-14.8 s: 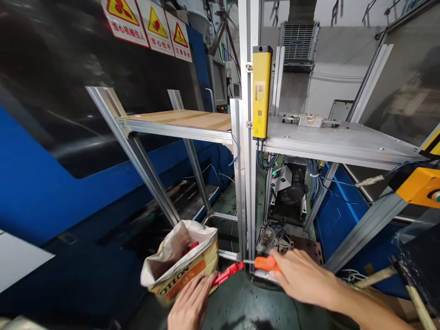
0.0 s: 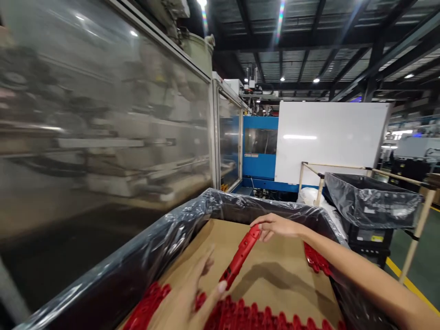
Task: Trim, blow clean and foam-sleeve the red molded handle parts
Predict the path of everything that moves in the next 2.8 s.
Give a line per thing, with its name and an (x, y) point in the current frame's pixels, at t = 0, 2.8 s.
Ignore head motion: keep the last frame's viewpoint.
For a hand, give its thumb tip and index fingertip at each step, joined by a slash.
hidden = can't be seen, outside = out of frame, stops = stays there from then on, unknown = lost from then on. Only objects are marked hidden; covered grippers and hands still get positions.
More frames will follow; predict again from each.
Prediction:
red molded handle part: (312, 258) (286, 249)
left hand: (218, 286)/(208, 252) (208, 289)/(207, 270)
right hand: (257, 226)/(250, 229) (275, 245)/(278, 245)

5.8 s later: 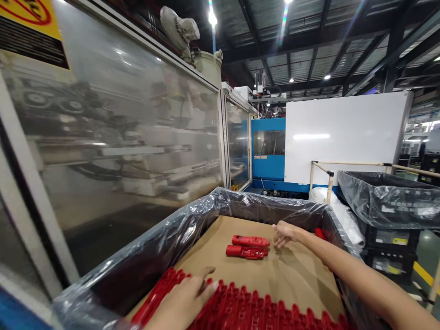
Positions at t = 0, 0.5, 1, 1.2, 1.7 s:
red molded handle part: (320, 236) (322, 258) (281, 247) (204, 266) hidden
left hand: (214, 280)/(217, 270) (214, 281)/(218, 272) (212, 285)/(219, 269) (220, 279)/(221, 245) (207, 264)/(209, 244)
right hand: (269, 228)/(271, 229) (300, 233)/(303, 229) (277, 234)/(281, 236) (240, 245)/(242, 253) (246, 229)/(231, 239)

